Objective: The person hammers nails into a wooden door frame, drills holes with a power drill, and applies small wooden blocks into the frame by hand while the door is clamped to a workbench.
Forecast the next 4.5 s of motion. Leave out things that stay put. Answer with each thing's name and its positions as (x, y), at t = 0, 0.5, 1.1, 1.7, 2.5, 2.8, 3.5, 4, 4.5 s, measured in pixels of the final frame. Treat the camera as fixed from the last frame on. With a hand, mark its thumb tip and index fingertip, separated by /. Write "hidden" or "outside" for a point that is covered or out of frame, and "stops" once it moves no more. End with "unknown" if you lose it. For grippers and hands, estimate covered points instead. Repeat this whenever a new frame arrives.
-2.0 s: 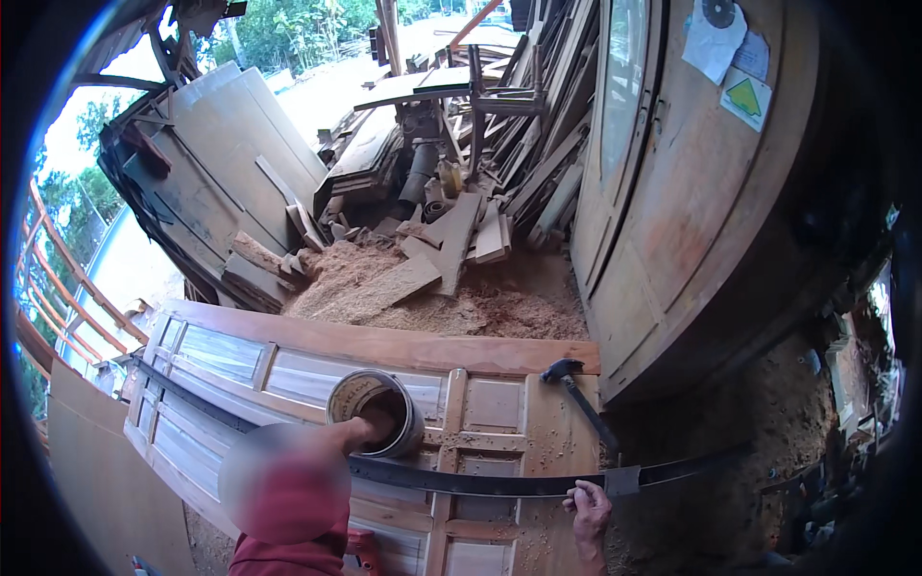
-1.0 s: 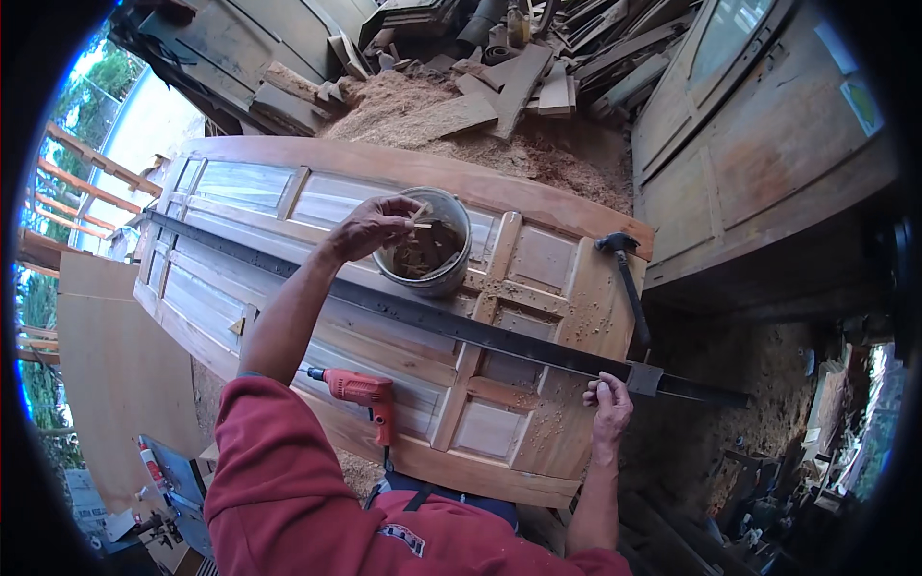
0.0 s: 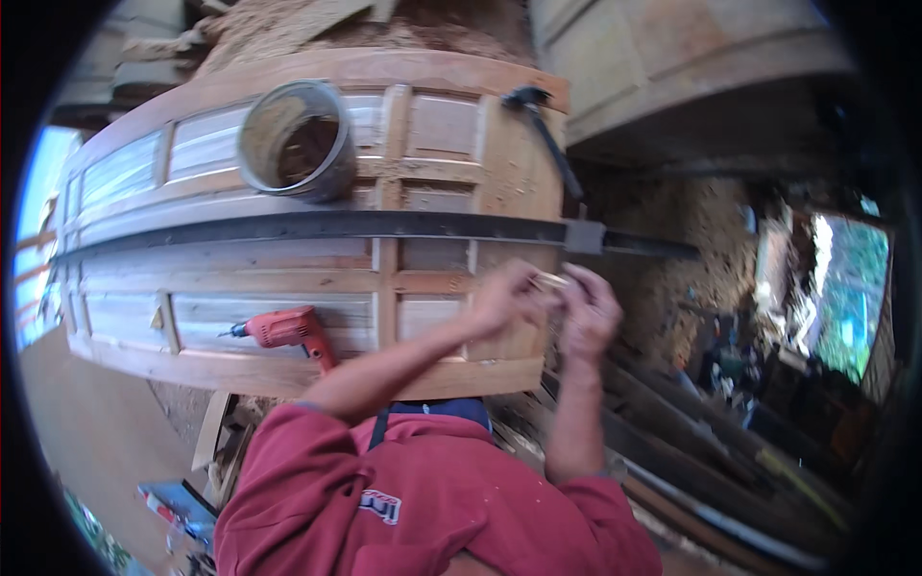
curled piece of dark sandpaper: hidden hidden hidden hidden (283, 135) (195, 170) (224, 525) (193, 537) (193, 537)
small wooden peg: hidden hidden hidden hidden (325, 384) (346, 431) (332, 503) (289, 522) (284, 485)
left hand: (541, 309)/(544, 284) (309, 146)/(307, 148) (311, 142)/(310, 137) (303, 152)/(302, 155) (329, 387)/(334, 383) (350, 430)/(362, 421) (335, 501)/(341, 491) (289, 515)/(288, 510) (284, 476)/(290, 468)
right hand: (570, 284)/(570, 268) (573, 360)/(575, 352) (549, 357)/(551, 347) (523, 281)/(522, 270) (323, 113)/(308, 96) (236, 111)/(251, 55) (217, 507)/(210, 487) (205, 498)/(203, 484) (294, 471)/(289, 465)

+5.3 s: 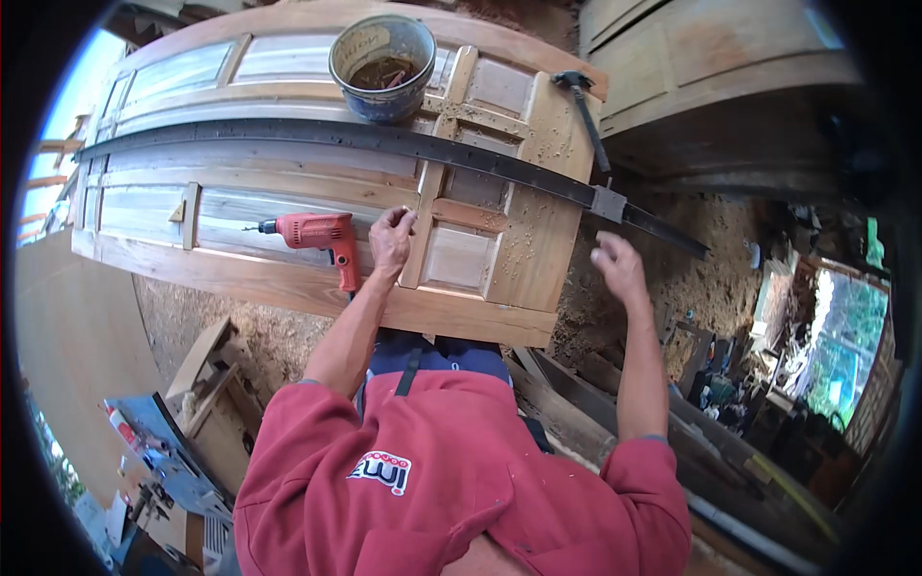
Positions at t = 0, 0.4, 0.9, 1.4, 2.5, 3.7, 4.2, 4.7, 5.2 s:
claw hammer with black handle: (588, 118) (574, 109) (615, 163) (567, 272) (543, 265) (549, 262) (523, 248) (520, 262) (527, 251)
small wooden peg: (409, 219) (453, 227) (500, 224) (509, 229) (509, 229) hidden hidden hidden hidden
left hand: (412, 214)/(410, 213) (451, 233)/(449, 225) (500, 231)/(499, 225) (500, 234)/(505, 225) (483, 220)/(490, 193) (374, 87)/(373, 90) (386, 90)/(384, 91) (382, 92)/(378, 92) (504, 104)/(500, 103)
right hand: (595, 253)/(600, 234) (571, 129)/(584, 121) (607, 184)/(605, 181) (556, 294)/(569, 281) (534, 283)/(542, 264) (562, 280)/(563, 275) (528, 271)/(532, 273) (517, 273)/(517, 271) (523, 274)/(526, 278)

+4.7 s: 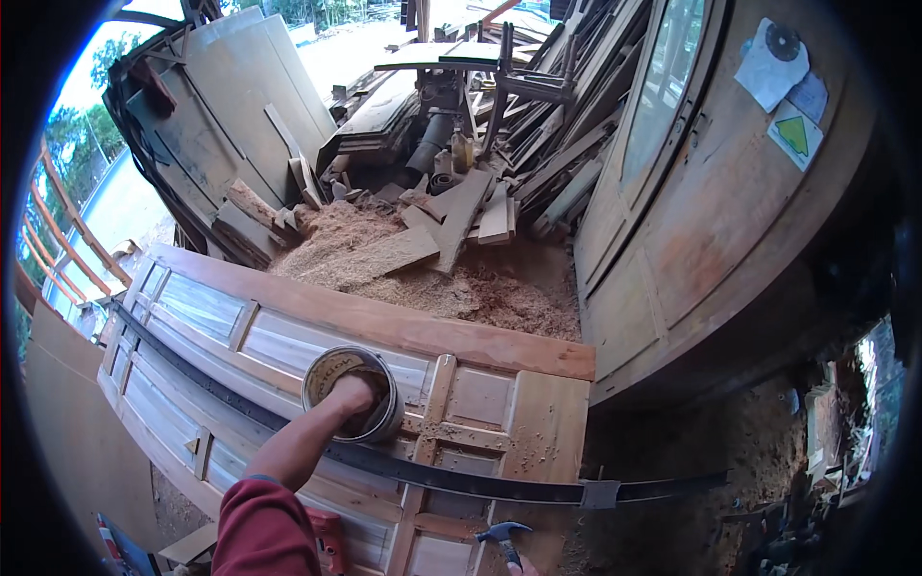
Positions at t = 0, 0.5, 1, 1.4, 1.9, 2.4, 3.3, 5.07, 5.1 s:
claw hammer with black handle: (510, 552) (509, 550) (533, 552) (556, 491) (546, 466) (553, 469) (543, 464) (560, 435) (561, 428)
small wooden peg: hidden (472, 424) (510, 432) (512, 433) (513, 437) (513, 436) (513, 438) stops
left hand: (365, 397)/(363, 394) (470, 429)/(469, 424) (507, 437)/(505, 431) (508, 436)/(506, 430) (512, 441)/(509, 436) (509, 439)/(509, 434) (509, 441)/(509, 435) (490, 403)/(487, 384) (490, 403)/(487, 384)
right hand: (509, 559)/(512, 554) (509, 566)/(516, 566) (526, 572)/(532, 563) (550, 520)/(558, 502) (546, 494)/(561, 473) (551, 493)/(567, 473) (546, 491)/(558, 469) (583, 434)/(591, 433) (578, 432)/(589, 432)

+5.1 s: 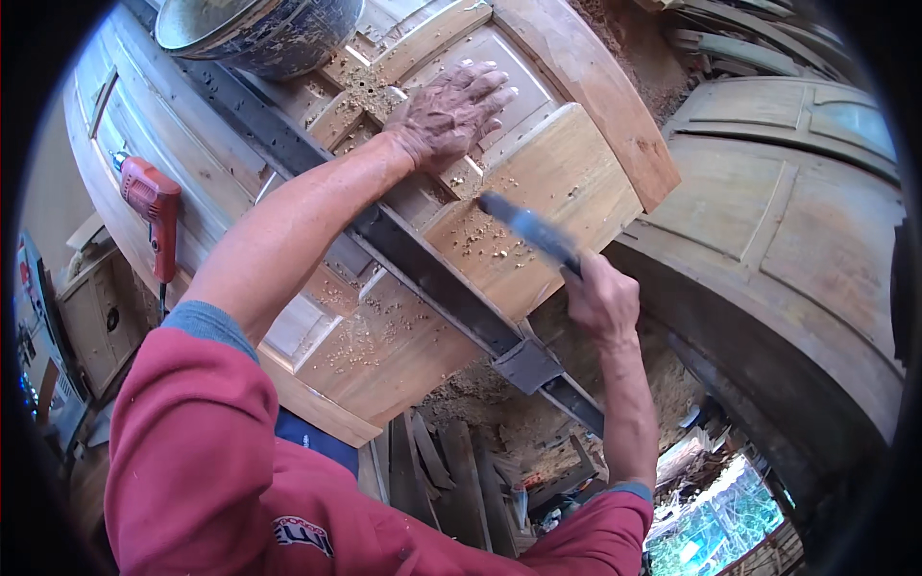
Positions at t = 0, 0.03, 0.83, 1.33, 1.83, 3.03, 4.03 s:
claw hammer with black handle: (555, 248) (562, 239) (624, 320) (577, 253) (612, 336) (395, 384) (526, 298)
left hand: (493, 117)/(511, 87) (492, 118)/(510, 87) (489, 116)/(508, 88) (489, 119)/(511, 94) (493, 123)/(513, 98) (417, 334)/(396, 347) (473, 158)/(475, 184)
right hand: (586, 279)/(592, 286) (581, 267)/(591, 280) (582, 285)/(587, 269) (565, 271)/(580, 274) (569, 360)/(585, 347) (514, 200)/(488, 197) (515, 345)/(527, 299)

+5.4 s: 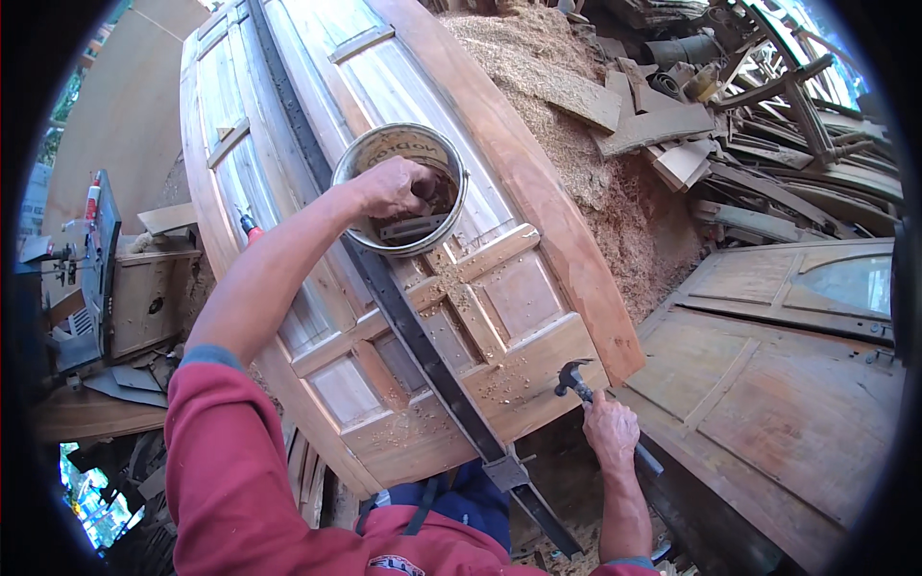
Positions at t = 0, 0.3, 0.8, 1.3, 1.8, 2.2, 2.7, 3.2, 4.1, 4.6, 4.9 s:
claw hammer with black handle: (588, 397) (587, 397) (587, 399) (550, 398) (549, 400) (547, 400) stops
small wooden peg: hidden hidden hidden hidden hidden (425, 203) (449, 269) (446, 279) (446, 278) (442, 278) (450, 268)
left hand: (419, 208)/(421, 195) (430, 217)/(429, 207) (433, 188)/(431, 188) (456, 197)/(452, 199) (434, 195)/(433, 186) (413, 210)/(413, 202) (454, 275)/(455, 262) (444, 276)/(439, 271) (446, 274)/(438, 272) (438, 272)/(438, 262) (447, 273)/(444, 263)
right hand: (587, 406)/(599, 408) (586, 406)/(598, 409) (589, 411)/(602, 409) (551, 410)/(564, 407) (549, 411)/(559, 408) (546, 411)/(554, 408) (544, 412)/(552, 413) (541, 411)/(547, 412) stops

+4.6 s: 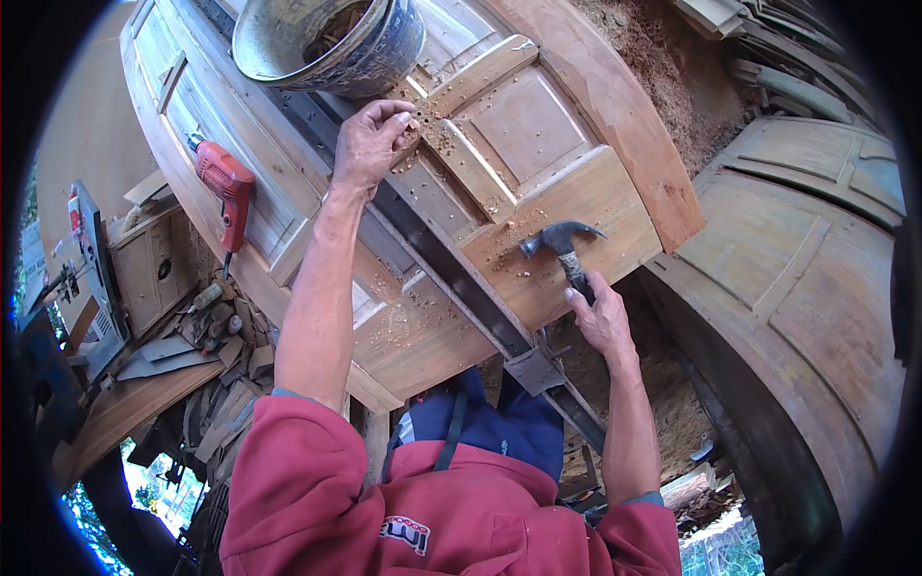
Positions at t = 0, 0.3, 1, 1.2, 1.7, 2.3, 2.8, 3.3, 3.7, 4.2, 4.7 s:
claw hammer with black handle: (573, 269) (574, 270) (576, 274) (573, 271) (574, 272) (575, 241) (488, 140) (492, 134) (492, 127) (477, 138) (478, 139)
left hand: (408, 114)/(409, 104) (420, 112)/(418, 104) (415, 112)/(408, 107) (418, 118)/(411, 114) (416, 116)/(411, 111) (421, 119)/(417, 115) (426, 116)/(419, 108) (424, 117)/(418, 112) (426, 116)/(419, 111) (397, 117)/(388, 85) (406, 123)/(391, 85)
right hand: (570, 292)/(579, 280) (569, 292)/(580, 285) (571, 292)/(578, 281) (570, 294)/(575, 288) (572, 293)/(578, 289) (577, 277)/(582, 245) (509, 174)/(508, 135) (511, 168)/(509, 131) (517, 165)/(508, 129) (506, 161)/(499, 125) (506, 166)/(497, 129)

